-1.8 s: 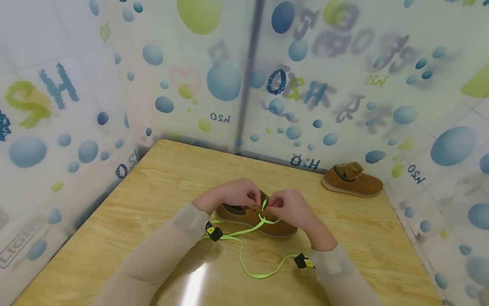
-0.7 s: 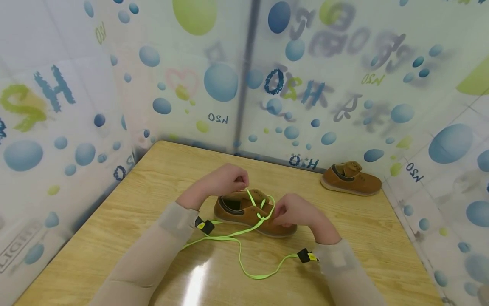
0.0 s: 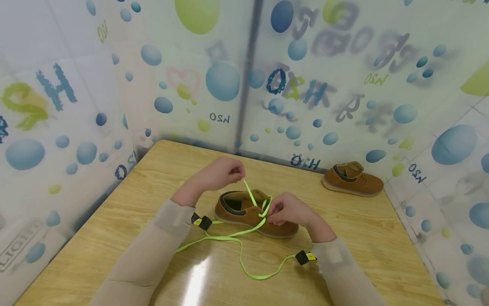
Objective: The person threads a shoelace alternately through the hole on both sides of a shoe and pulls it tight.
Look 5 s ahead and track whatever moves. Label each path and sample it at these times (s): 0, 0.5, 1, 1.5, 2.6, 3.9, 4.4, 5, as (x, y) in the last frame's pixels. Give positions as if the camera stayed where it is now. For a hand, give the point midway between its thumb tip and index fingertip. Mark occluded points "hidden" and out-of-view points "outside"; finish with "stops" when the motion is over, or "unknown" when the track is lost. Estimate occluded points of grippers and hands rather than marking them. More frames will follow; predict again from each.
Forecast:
left hand: (238, 177) (232, 172) (234, 172) (237, 178) (226, 166) (235, 181) (237, 175) (255, 192)
right hand: (264, 220) (265, 220) (265, 220) (264, 220) (265, 219) (265, 219) (270, 214) (306, 227)

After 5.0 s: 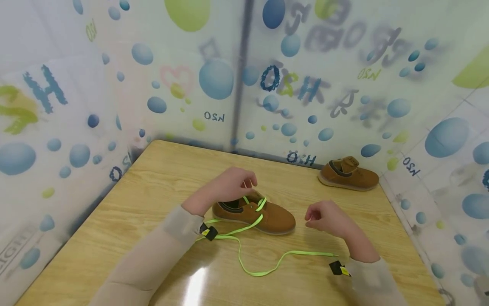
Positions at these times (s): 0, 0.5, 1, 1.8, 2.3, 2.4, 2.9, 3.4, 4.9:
neon green shoelace: (258, 219) (258, 219) (258, 219) (258, 219) (258, 219) (258, 219) (258, 219) (258, 219) (226, 229)
neon green shoelace: (239, 258) (239, 258) (239, 258) (247, 261) stops
left hand: (251, 190) (254, 193) (251, 191) (252, 194) (252, 194) (251, 194) (251, 193) (250, 191) (233, 197)
right hand: (302, 224) (325, 242) (323, 251) (320, 240) (319, 239) (319, 239) (319, 238) (305, 245) (230, 236)

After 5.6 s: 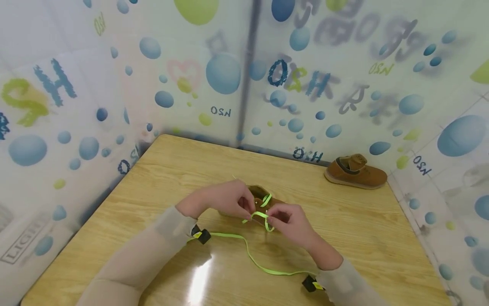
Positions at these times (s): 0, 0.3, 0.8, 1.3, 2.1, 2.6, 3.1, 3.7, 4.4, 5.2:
neon green shoelace: (263, 216) (267, 214) (271, 218) (265, 219) (268, 222) (270, 223) (271, 220) (271, 223) (270, 218) (270, 214)
left hand: (248, 217) (256, 222) (262, 214) (268, 205) (271, 220) (271, 222) (266, 214) (262, 185) (258, 192) (258, 191)
right hand: (262, 219) (272, 214) (273, 222) (274, 207) (276, 208) (286, 203) (285, 199) (280, 195) (276, 182) (265, 189)

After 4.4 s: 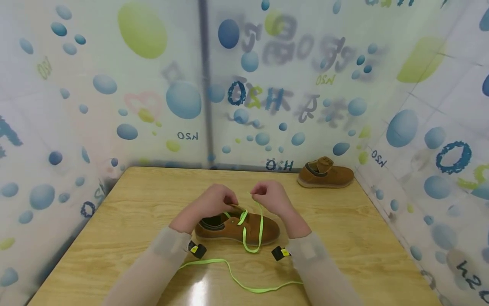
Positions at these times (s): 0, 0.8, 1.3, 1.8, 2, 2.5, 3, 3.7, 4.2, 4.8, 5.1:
neon green shoelace: (248, 233) (247, 228) (247, 227) (247, 228) (247, 228) (246, 228) (246, 222) (243, 216) (242, 215) stops
left hand: (232, 208) (231, 207) (231, 206) (230, 216) (230, 216) (227, 212) (227, 209) (216, 195) (212, 188) (211, 180) (210, 176)
right hand: (248, 195) (239, 204) (236, 206) (236, 207) (236, 207) (237, 206) (239, 202) (243, 198) (246, 197) (250, 198) (249, 201)

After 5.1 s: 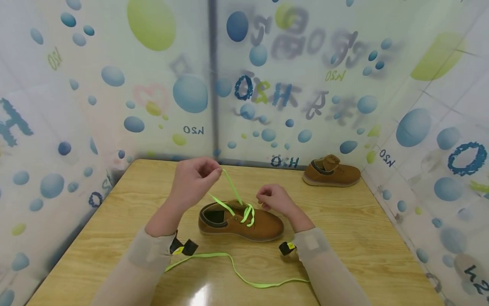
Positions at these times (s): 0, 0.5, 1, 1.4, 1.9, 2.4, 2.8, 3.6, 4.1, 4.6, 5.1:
left hand: (216, 171) (213, 167) (215, 169) (214, 172) (220, 181) (228, 196) (229, 209) (229, 215) stops
right hand: (253, 197) (252, 201) (253, 200) (256, 196) (247, 198) (239, 210) (238, 215) stops

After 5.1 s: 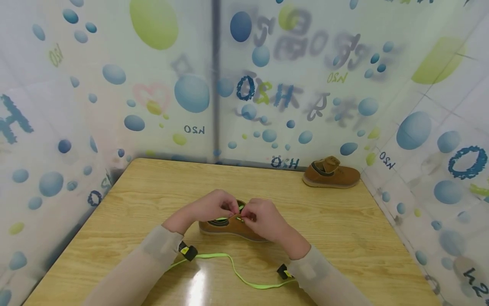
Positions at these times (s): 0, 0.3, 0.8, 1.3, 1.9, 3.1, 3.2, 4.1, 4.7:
left hand: (232, 216) (231, 216) (231, 212) (227, 202) (220, 202) stops
right hand: (238, 219) (236, 221) (236, 221) (240, 216) (246, 213) (255, 219) (255, 219) (260, 218) (243, 247)

